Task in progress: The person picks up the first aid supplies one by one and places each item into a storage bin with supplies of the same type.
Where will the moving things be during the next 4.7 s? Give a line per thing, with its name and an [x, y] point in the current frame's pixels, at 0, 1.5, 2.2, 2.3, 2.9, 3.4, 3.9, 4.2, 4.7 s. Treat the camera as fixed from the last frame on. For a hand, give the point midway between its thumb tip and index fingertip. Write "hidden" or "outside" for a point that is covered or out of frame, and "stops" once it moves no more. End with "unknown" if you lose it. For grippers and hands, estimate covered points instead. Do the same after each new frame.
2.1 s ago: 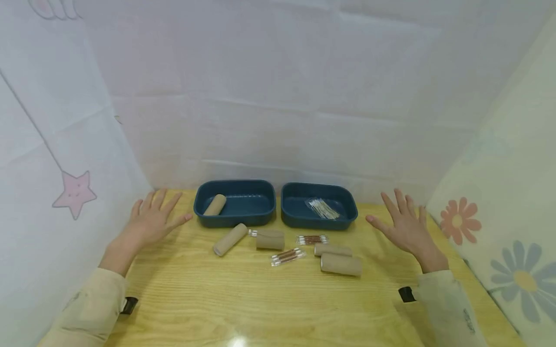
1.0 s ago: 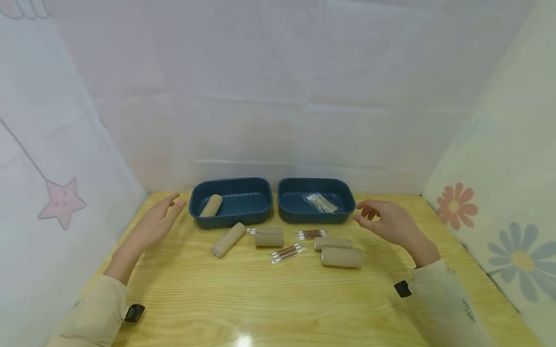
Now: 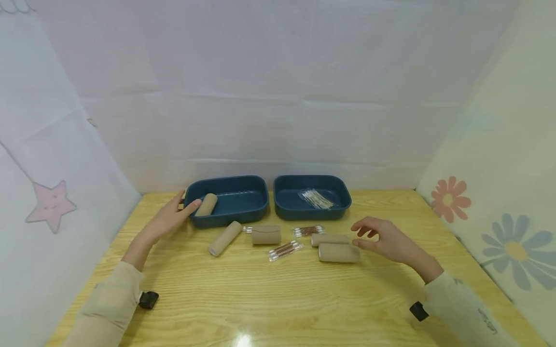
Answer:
long cardboard-colored bandage roll: [339, 253] [339, 257] [338, 257] [337, 257] [326, 248] [313, 239] [307, 232] [301, 231] [287, 227]
right hand: [345, 237] [343, 255] [342, 255] [341, 254] [330, 245] [318, 237] [312, 231] [307, 231] [294, 228]

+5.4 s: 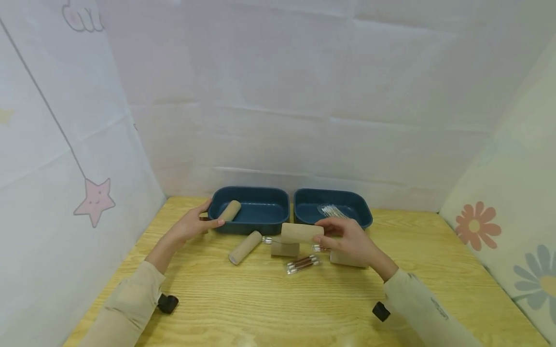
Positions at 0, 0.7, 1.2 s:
long cardboard-colored bandage roll: [302, 233] [294, 229] [289, 224]
right hand: [308, 234] [299, 228] [294, 224]

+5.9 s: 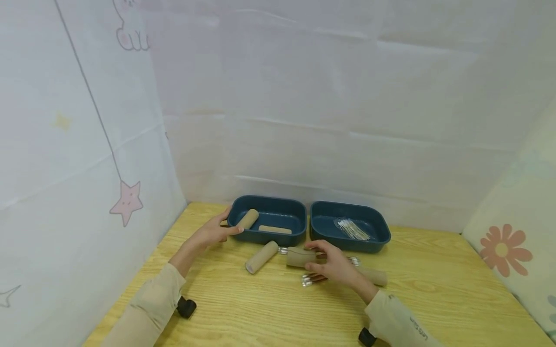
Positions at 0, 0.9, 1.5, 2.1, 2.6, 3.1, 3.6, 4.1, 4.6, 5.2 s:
short tan bandage roll: [301, 258] [300, 258] [300, 259] [300, 257] [296, 249] [286, 234] [281, 225] [280, 222] stops
right hand: [297, 256] [299, 256] [298, 257] [297, 257] [293, 248] [284, 234] [278, 225] [277, 220] stops

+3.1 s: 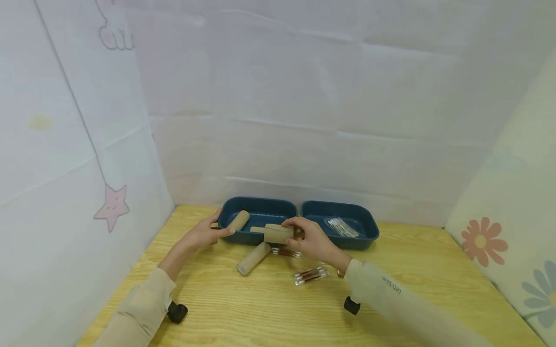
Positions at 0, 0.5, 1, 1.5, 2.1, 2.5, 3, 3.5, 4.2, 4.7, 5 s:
short tan bandage roll: [279, 234] [273, 225] [272, 222] [273, 221] [269, 222] [267, 215] stops
right hand: [276, 234] [270, 225] [269, 220] [270, 221] [270, 220] [274, 222] [282, 230] [291, 237] [305, 249] [319, 255] [331, 256]

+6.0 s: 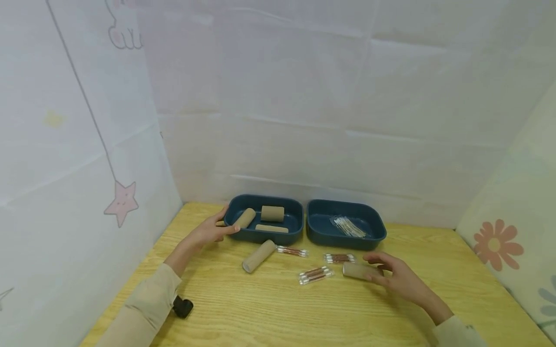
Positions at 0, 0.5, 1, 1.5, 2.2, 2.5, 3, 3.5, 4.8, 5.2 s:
long tan bandage roll: [362, 272] [362, 273] [363, 272] [363, 272] [363, 273] [363, 273] [361, 268] [352, 271] [330, 256] [323, 252]
right hand: [356, 266] [356, 269] [355, 272] [356, 272] [356, 274] [356, 273] [354, 269] [345, 270] [325, 256] [316, 252]

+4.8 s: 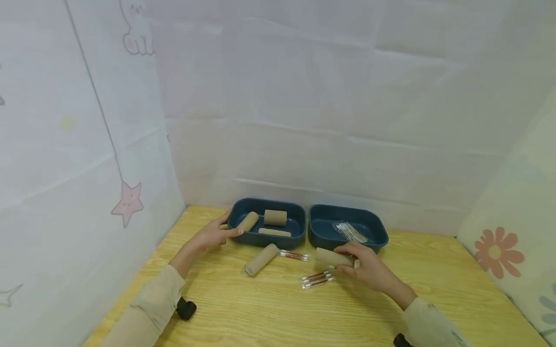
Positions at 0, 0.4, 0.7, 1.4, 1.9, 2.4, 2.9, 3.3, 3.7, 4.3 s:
long tan bandage roll: [334, 259] [327, 256] [319, 252] [301, 241] [292, 235] [284, 231] [279, 226] stops
right hand: [328, 260] [319, 256] [311, 253] [295, 245] [286, 238] [278, 233] [274, 228] [272, 224] stops

